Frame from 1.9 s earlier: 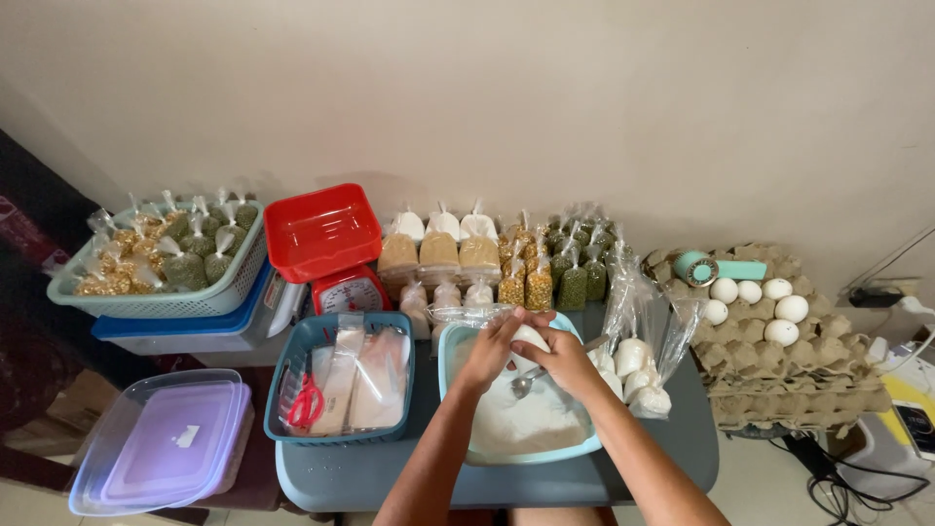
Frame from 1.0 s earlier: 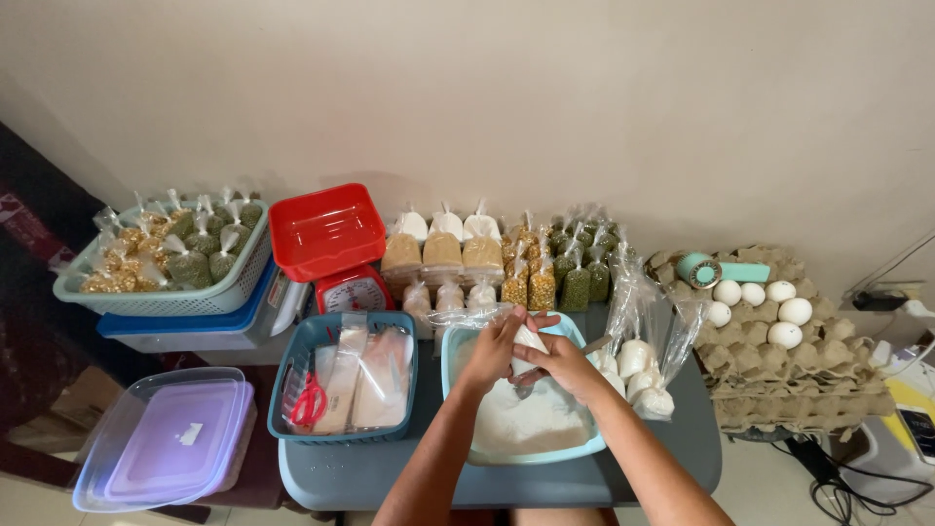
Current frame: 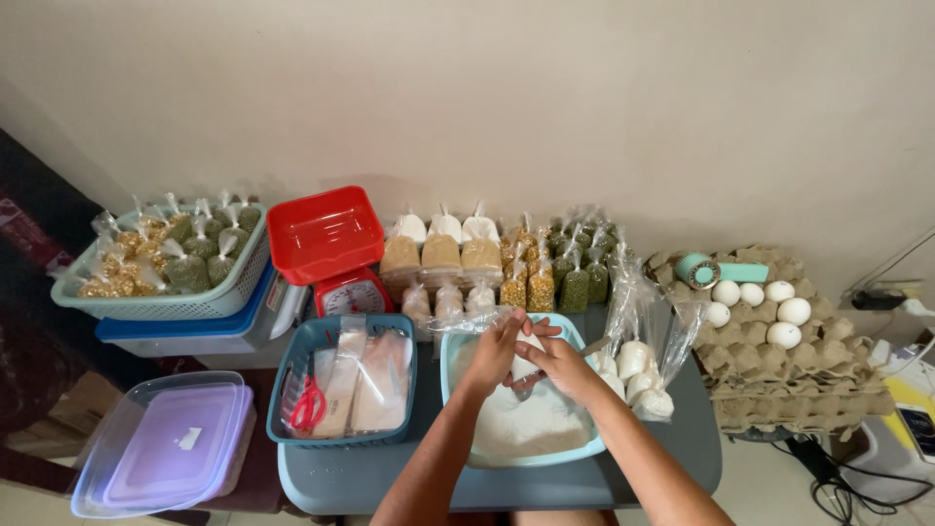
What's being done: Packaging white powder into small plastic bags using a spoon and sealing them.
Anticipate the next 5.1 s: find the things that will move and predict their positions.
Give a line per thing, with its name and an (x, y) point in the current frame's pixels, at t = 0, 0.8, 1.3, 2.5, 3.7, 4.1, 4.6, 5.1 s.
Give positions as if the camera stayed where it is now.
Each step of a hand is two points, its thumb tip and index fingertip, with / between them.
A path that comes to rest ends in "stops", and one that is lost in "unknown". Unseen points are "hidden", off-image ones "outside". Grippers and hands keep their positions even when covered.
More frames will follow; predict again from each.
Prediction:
left hand: (522, 310)/(538, 338) (540, 293)/(534, 302) (529, 307)/(553, 309) (528, 313)/(543, 334) (518, 307)/(531, 334) (525, 307)/(536, 336) (523, 301)/(525, 316) (544, 295)/(534, 306)
right hand: (508, 343)/(503, 353) (512, 361)/(513, 338) (506, 349)/(505, 347) (515, 334)/(505, 344) (501, 358)/(502, 338) (503, 361)/(505, 336) (525, 326)/(511, 330) (505, 358)/(515, 334)

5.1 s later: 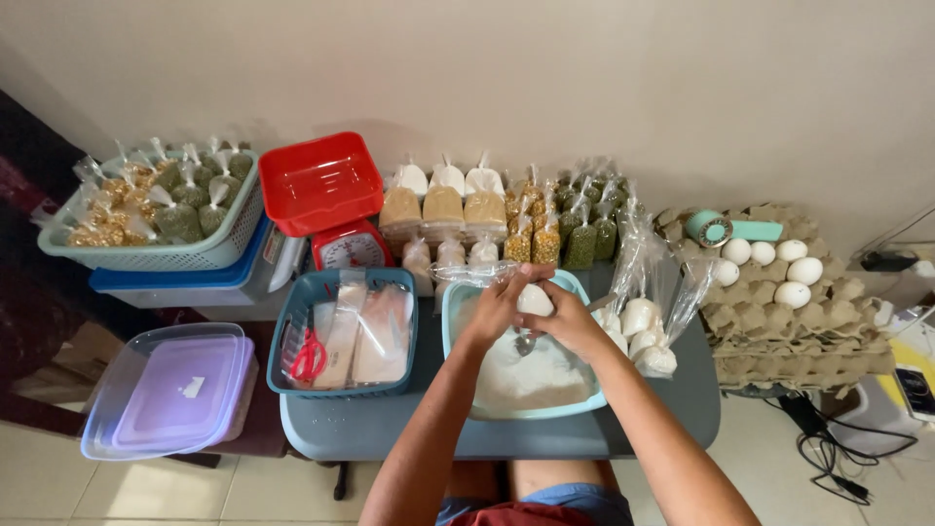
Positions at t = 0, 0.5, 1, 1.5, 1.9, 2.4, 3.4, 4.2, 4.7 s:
left hand: (552, 252)/(540, 264) (529, 257)/(553, 272) (543, 262)/(545, 295) (542, 261)/(542, 292) (532, 263)/(550, 281) (530, 263)/(543, 291) (532, 263)/(545, 292) (537, 255)/(550, 265) (541, 251)/(546, 267)
right hand: (509, 317)/(519, 292) (507, 295)/(505, 291) (514, 299)/(511, 291) (512, 299)/(507, 290) (514, 298)/(506, 302) (509, 298)/(505, 319) (515, 306)/(506, 313) (513, 313)/(525, 294) (515, 317)/(518, 297)

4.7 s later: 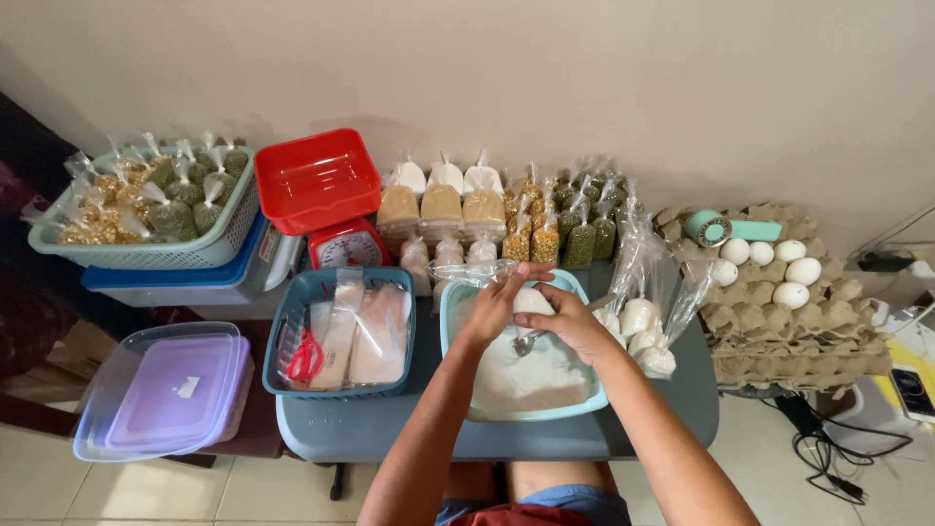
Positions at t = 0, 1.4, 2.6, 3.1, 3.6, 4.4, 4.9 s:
left hand: (541, 252)/(546, 268) (541, 257)/(543, 286) (531, 262)/(544, 291) (535, 259)/(551, 283) (529, 250)/(539, 260) (523, 261)/(545, 285) (541, 262)/(547, 290)
right hand: (514, 318)/(517, 297) (514, 298)/(509, 311) (502, 304)/(502, 317) (508, 308)/(507, 308) (521, 306)/(513, 294) (509, 298)/(505, 298) (509, 299)/(505, 306)

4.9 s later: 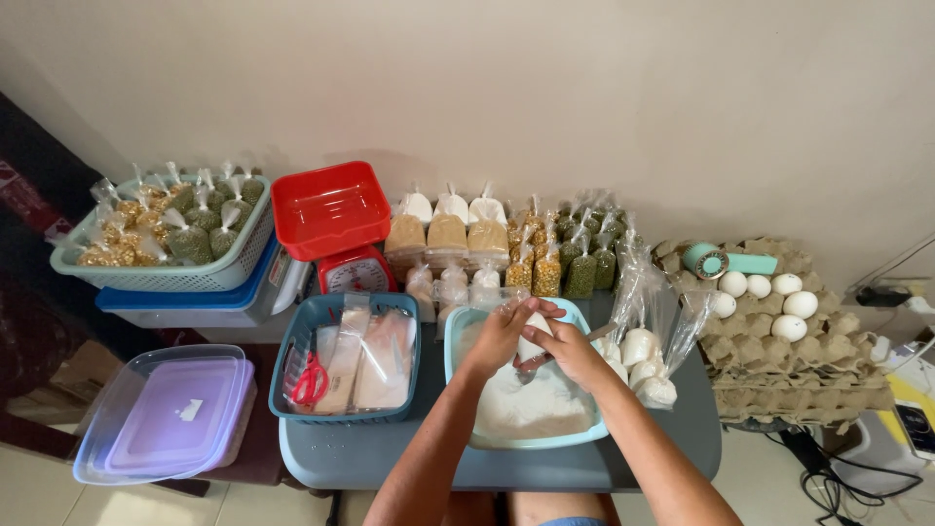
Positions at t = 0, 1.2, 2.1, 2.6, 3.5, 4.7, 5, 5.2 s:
small clear plastic bag of white powder: (533, 335) (529, 335) (539, 323) (515, 319) (554, 337) (516, 308) stops
left hand: (545, 290)/(550, 317) (555, 321)/(566, 339) (556, 326)/(547, 310) (526, 316)/(534, 314) (541, 332)/(543, 329) (498, 305)/(533, 304) (505, 306)/(538, 312) (520, 313)/(535, 318)
right hand: (514, 325)/(509, 332) (582, 232)/(566, 229) (564, 295)/(562, 284) (546, 318)/(544, 309) (552, 317)/(544, 317) (536, 318)/(543, 318) (541, 314)/(550, 319) (541, 318)/(551, 321)

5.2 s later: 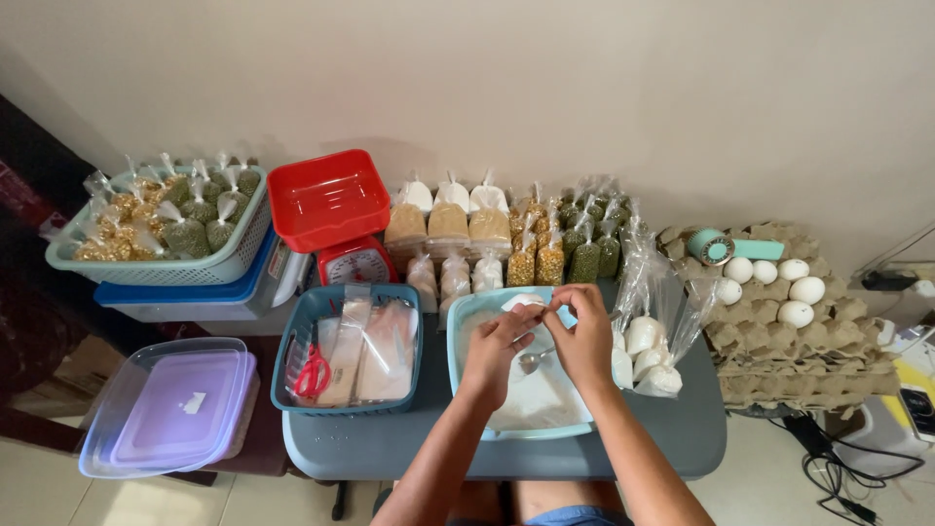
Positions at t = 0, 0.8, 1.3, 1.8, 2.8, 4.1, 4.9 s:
small clear plastic bag of white powder: (523, 305) (524, 323) (529, 329) (530, 340) (527, 346) (527, 349) (530, 315)
left hand: (524, 305)/(539, 310) (528, 328)/(538, 309) (521, 301)/(522, 299) (511, 276)/(510, 269) (503, 253)/(502, 248) (501, 236)/(500, 233) (513, 248)/(489, 241)
right hand: (545, 309)/(555, 312) (546, 307)/(545, 306) (538, 306)/(527, 292) (525, 307)/(508, 317) (515, 322)/(502, 333) (514, 320)/(500, 336) (528, 314)/(521, 305)

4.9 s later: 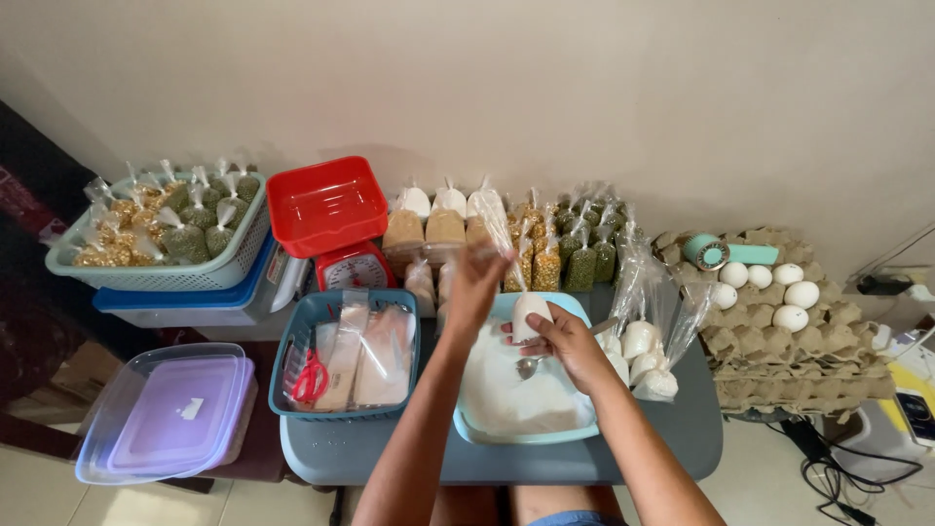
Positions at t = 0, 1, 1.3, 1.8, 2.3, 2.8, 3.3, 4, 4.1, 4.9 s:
small clear plastic bag of white powder: (529, 319) (526, 316) (525, 316) (522, 300) (532, 309) (528, 315) (530, 315) (636, 325) (658, 346) (657, 390)
left hand: (511, 253)/(487, 246) (515, 281)/(535, 293) (514, 282)/(535, 295) (533, 290)/(519, 283) (535, 288)/(540, 280) (527, 284)/(539, 292) (537, 283)/(539, 300) (521, 285)/(519, 289) stops
right hand: (527, 318)/(520, 309) (518, 312)/(512, 306) (518, 313)/(513, 308) (548, 301)/(534, 288) (528, 319)/(531, 310) (518, 330)/(526, 318) (525, 318)/(524, 309) (637, 332)/(649, 317) (656, 356)/(672, 338) (619, 413)/(646, 393)

